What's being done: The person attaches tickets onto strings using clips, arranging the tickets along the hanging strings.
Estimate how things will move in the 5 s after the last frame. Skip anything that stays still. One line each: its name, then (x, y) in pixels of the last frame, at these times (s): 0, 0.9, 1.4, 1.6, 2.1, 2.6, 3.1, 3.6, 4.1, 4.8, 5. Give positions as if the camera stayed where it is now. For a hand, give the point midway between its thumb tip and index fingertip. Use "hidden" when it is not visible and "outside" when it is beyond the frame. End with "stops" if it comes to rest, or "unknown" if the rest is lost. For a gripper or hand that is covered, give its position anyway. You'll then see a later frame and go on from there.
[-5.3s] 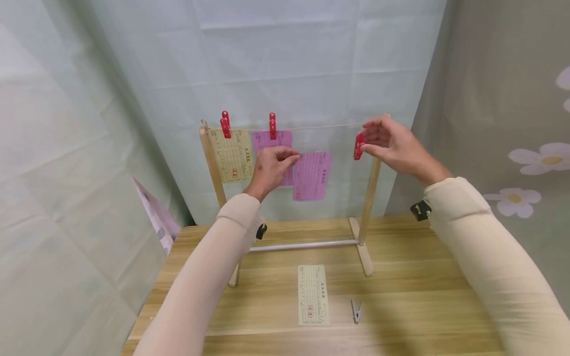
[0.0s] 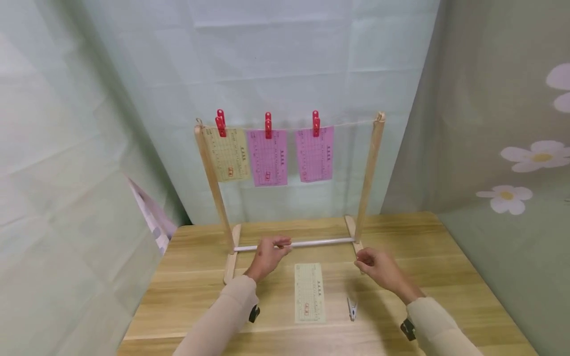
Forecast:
pale yellow ticket: (309, 293) (309, 293) (309, 293) (311, 291) (309, 285) (313, 268) (314, 245) (320, 226) (329, 203) (340, 175) (343, 169)
silver metal clip: (352, 309) (352, 309) (351, 298) (352, 294) (355, 281) (361, 258) (365, 238) (372, 214) (374, 186) (377, 145) (374, 133)
left hand: (283, 245) (287, 264) (288, 265) (286, 265) (289, 255) (293, 241) (292, 226) (297, 205) (306, 182) (316, 152) (320, 145)
right hand: (346, 262) (344, 302) (338, 299) (338, 296) (345, 282) (350, 261) (355, 239) (362, 212) (365, 185) (370, 143) (368, 132)

